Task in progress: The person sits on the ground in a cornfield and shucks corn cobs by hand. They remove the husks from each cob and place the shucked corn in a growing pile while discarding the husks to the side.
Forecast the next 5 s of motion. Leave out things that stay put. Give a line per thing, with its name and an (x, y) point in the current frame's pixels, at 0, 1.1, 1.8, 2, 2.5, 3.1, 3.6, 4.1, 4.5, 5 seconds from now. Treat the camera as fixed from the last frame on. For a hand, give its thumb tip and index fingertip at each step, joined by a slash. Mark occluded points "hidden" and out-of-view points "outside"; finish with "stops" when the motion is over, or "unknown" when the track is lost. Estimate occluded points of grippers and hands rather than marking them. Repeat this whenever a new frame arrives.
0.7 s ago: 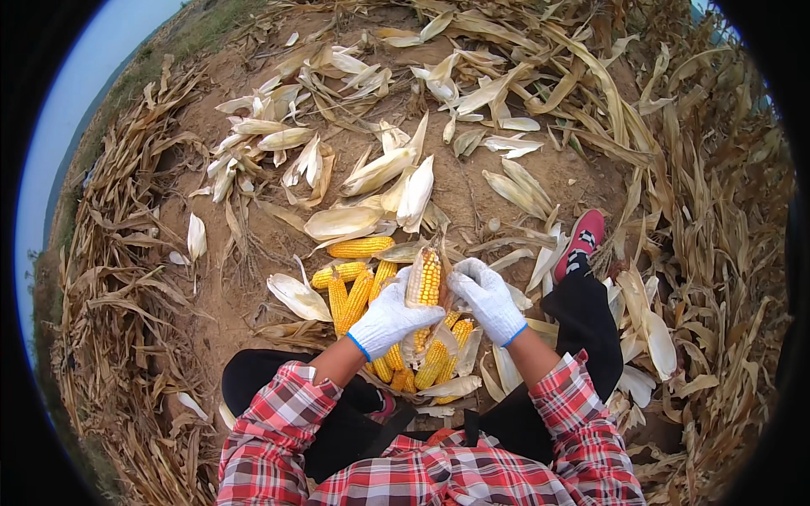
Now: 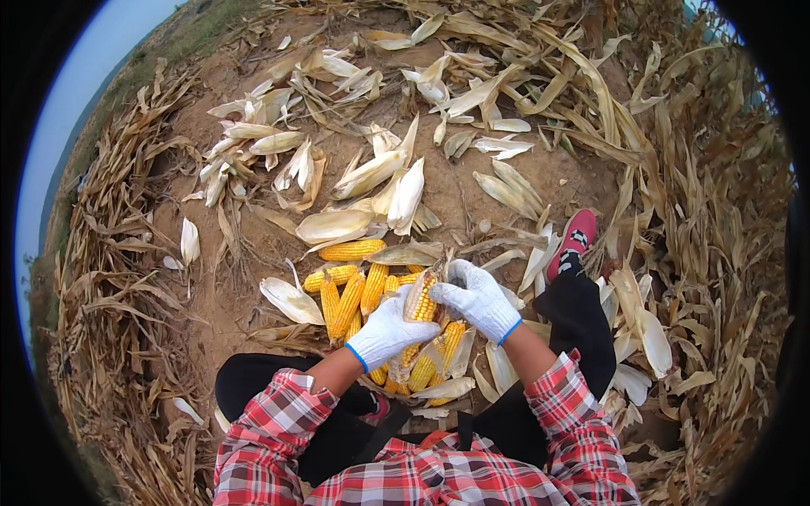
yellow corn cob: (421, 310) (407, 338) (431, 337) (436, 338) (407, 321) (412, 307) (427, 334) (441, 339) stops
thin pale corn husk bundle: (416, 326) (409, 379) (430, 391) (434, 394) (423, 379) (482, 389) (496, 355) (484, 302) (492, 360) hidden
left hand: (438, 328)/(433, 293) (409, 350)/(399, 320) (429, 366)/(415, 335) (435, 367)/(409, 333) (382, 311)/(394, 305) (362, 300)/(377, 290) (387, 310)/(412, 313) (406, 314)/(437, 319) (411, 316)/(429, 306) (423, 336)/(423, 309)
right hand: (437, 290)/(441, 286) (416, 330)/(415, 320) (424, 327)/(418, 324) (427, 323)/(421, 323) (437, 324)/(425, 328) (432, 355)/(437, 343) (428, 390)/(438, 372) (519, 306)/(519, 296) (481, 336)/(486, 312) (441, 345)/(449, 339)

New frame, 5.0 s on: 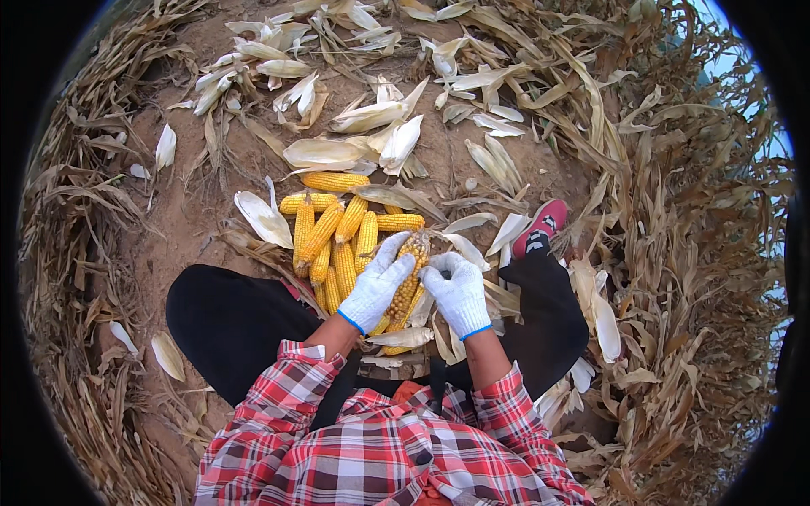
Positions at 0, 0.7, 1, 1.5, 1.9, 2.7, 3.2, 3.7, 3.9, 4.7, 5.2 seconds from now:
yellow corn cob: (408, 278) (403, 287) (397, 277) (396, 279) (393, 270) (401, 282) (404, 294) stops
corn ear in white husk: (400, 144) (400, 144) (400, 144) (400, 144) (400, 144) (400, 144) (400, 144) (405, 141) (406, 148) (397, 245) (400, 260)
long dry outer corn husk: hidden hidden hidden hidden hidden hidden hidden hidden hidden (412, 263) (493, 251)
left hand: (409, 258)/(409, 236) (397, 244)/(415, 242) (381, 233)/(406, 239) (388, 234)/(405, 232) (374, 226)/(405, 233) (386, 242)/(383, 238) (372, 236)/(376, 241) (399, 249)/(403, 253) (398, 246)/(403, 249) (396, 233)/(393, 224) (375, 229)/(381, 224)
right hand: (423, 273)/(429, 271) (422, 268)/(423, 266) (449, 282)/(457, 282) (412, 269)/(410, 270) (433, 275)/(433, 262) (396, 309)/(407, 272) (406, 231)/(415, 224) (387, 161)/(397, 173) (408, 167)/(409, 173) (416, 292)/(427, 261) (499, 270)/(492, 258)

